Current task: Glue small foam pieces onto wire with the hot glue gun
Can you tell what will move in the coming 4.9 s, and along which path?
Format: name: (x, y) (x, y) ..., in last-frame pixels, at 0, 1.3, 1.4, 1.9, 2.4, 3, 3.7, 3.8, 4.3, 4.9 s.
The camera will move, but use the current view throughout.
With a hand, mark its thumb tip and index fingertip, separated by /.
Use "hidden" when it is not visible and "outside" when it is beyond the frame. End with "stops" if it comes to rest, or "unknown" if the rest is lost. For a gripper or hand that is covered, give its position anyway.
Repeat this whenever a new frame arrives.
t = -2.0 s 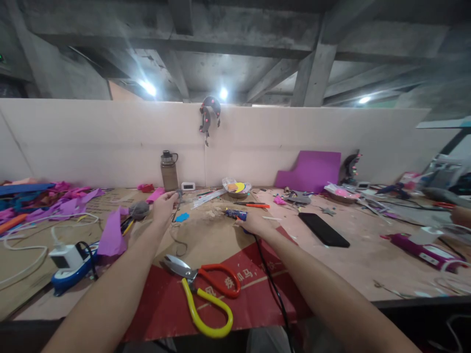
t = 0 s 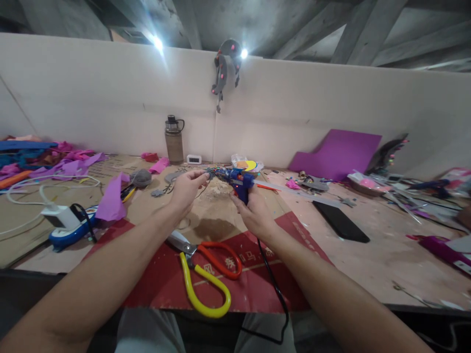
blue hot glue gun: (238, 179) (237, 179) (237, 180) (242, 187) (251, 199) stops
small gray foam piece on wire: (210, 174) (210, 172) (209, 172) (203, 172) (207, 172) (211, 174) (210, 176) (210, 176) (212, 176) (215, 183)
left hand: (210, 174)/(209, 175) (210, 173)/(209, 176) (209, 172)/(208, 174) (202, 171)/(201, 174) (204, 173)/(204, 173) (209, 176)/(208, 176) (209, 175)/(210, 177) (208, 176)/(209, 178) (211, 176)/(211, 178) (215, 182)/(216, 183)
right hand: (233, 194)/(233, 186) (232, 195)/(232, 184) (232, 196)/(232, 187) (242, 195)/(246, 198) (206, 183)/(218, 176) (216, 176)/(217, 179) (214, 173)/(215, 183) (214, 173)/(216, 184) (215, 174)/(217, 176) (218, 179)/(218, 181)

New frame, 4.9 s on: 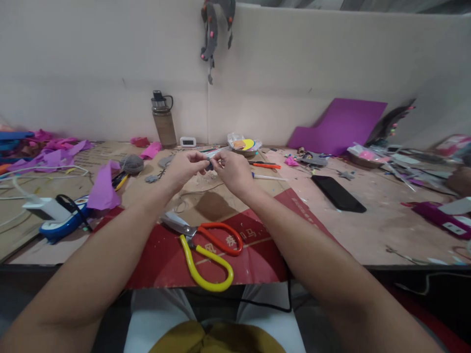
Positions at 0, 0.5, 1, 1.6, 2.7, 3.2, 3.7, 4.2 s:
small gray foam piece on wire: (210, 164) (206, 165) (206, 160) (210, 161) (205, 163) (181, 150) (174, 150) (168, 151)
left hand: (210, 163)/(211, 164) (205, 163)/(205, 167) (206, 160)/(205, 161) (210, 160)/(208, 161) (202, 163)/(203, 165) (180, 150)/(180, 151) unknown
right hand: (212, 159)/(213, 163) (212, 162)/(212, 157) (211, 161)/(213, 167) (213, 159)/(215, 164) (213, 163)/(211, 165) (188, 186)/(188, 193) (172, 207)/(171, 212) (194, 198)/(199, 208)

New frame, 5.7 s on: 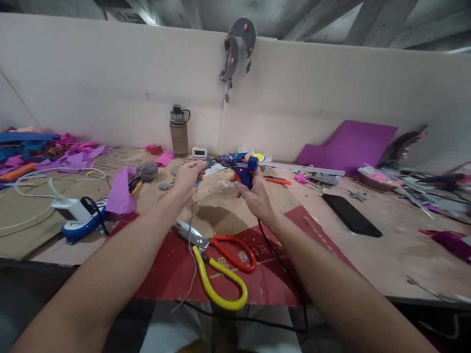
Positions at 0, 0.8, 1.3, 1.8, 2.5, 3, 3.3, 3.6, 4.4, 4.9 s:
blue hot glue gun: (241, 165) (239, 167) (239, 167) (240, 167) (240, 167) (244, 166) (255, 170) (253, 186) (271, 190) (271, 190)
small gray foam piece on wire: (208, 163) (211, 162) (212, 163) (212, 163) (210, 161) (209, 161) (211, 162) (217, 164) (221, 166) (224, 166)
left hand: (209, 162)/(205, 167) (210, 163)/(208, 167) (211, 165)/(209, 170) (213, 164)/(209, 170) (209, 162)/(208, 165) (209, 161)/(206, 165) (210, 162)/(209, 165) (215, 165)/(216, 165) (217, 165)/(216, 166) (222, 166)/(221, 166)
right hand: (236, 181)/(237, 172) (235, 183)/(236, 172) (236, 183)/(236, 173) (235, 183)/(236, 173) (235, 183)/(235, 173) (237, 181)/(239, 171) (247, 181)/(249, 178) (252, 187)/(257, 190) (226, 168)/(229, 169) (228, 165)/(229, 174)

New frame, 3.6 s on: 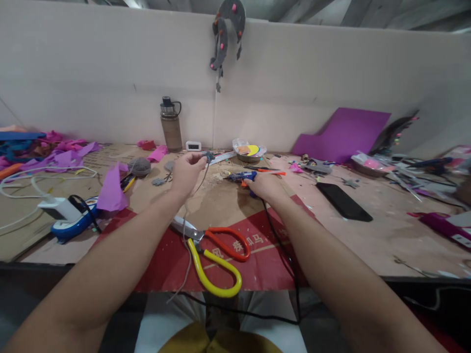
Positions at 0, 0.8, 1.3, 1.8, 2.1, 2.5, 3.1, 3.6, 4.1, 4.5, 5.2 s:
blue hot glue gun: (246, 177) (261, 180) stops
small gray foam piece on wire: (208, 157) (213, 158) (215, 159) (217, 159) (218, 159) (221, 159) (216, 161) (219, 160) stops
left hand: (206, 158)/(207, 158) (208, 158)/(208, 159) (214, 159)/(212, 158) (216, 161)/(215, 161) (217, 162)/(216, 161) (222, 163)/(219, 161) (217, 160)/(216, 162) (218, 161)/(216, 161) (223, 165)/(220, 163) (222, 161)/(218, 163) (224, 162)/(222, 161)
right hand: (246, 179)/(250, 182) (218, 160)/(221, 161) (220, 158)/(220, 166) (220, 160)/(223, 168) (221, 160)/(224, 167) (222, 159)/(223, 161) (221, 165)/(225, 158) (223, 161)/(226, 166) stops

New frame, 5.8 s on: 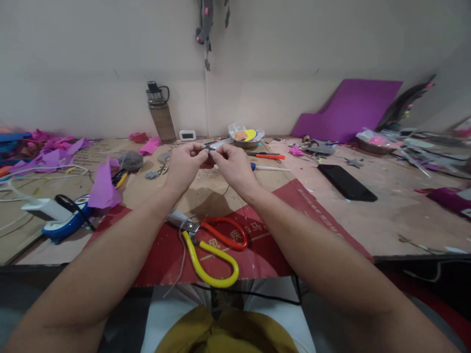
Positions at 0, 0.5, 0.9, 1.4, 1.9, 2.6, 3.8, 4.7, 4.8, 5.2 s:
small gray foam piece on wire: (209, 150) (210, 151) (214, 151) (212, 156) (214, 156) (215, 162) (192, 152) (198, 150) (202, 151) (210, 152)
left hand: (212, 150)/(210, 153) (212, 150)/(211, 153) (214, 153)/(214, 152) (214, 155)/(211, 158) (211, 149)/(213, 154) (217, 161)/(213, 164) (191, 150)/(192, 153) (196, 149)/(195, 151) (201, 150)/(201, 152) (209, 150)/(208, 152)
right hand: (211, 151)/(216, 161) (212, 150)/(216, 151) (217, 151)/(219, 154) (214, 156)/(217, 158) (219, 156)/(222, 158) (217, 162)/(219, 163) (228, 147)/(228, 155) (211, 157)/(207, 144) (208, 156)/(213, 143) (215, 155)/(217, 158)

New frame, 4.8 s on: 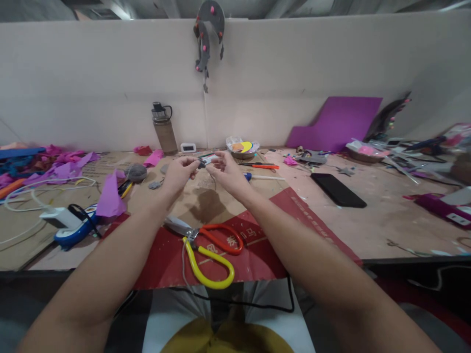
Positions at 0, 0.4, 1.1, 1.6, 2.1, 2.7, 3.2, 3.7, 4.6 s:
blue hot glue gun: (248, 176) (248, 176) (248, 176) (248, 176) (248, 176) (242, 159) (238, 149) (227, 157) (225, 158)
small gray foam piece on wire: (202, 163) (209, 164) (212, 165) (198, 160) (178, 152) (191, 151) (193, 153) (195, 155) (198, 155)
left hand: (201, 162)/(201, 164) (208, 163)/(207, 164) (212, 166)/(211, 166) (197, 160)/(197, 160) (176, 153)/(176, 152) (190, 153)/(189, 153) (191, 154)/(191, 157) (195, 156)/(194, 158) (198, 157)/(197, 160)
right hand: (207, 168)/(211, 156) (213, 167)/(215, 169) (217, 164)/(217, 171) (199, 179)/(199, 184) (159, 247)/(170, 233) unknown

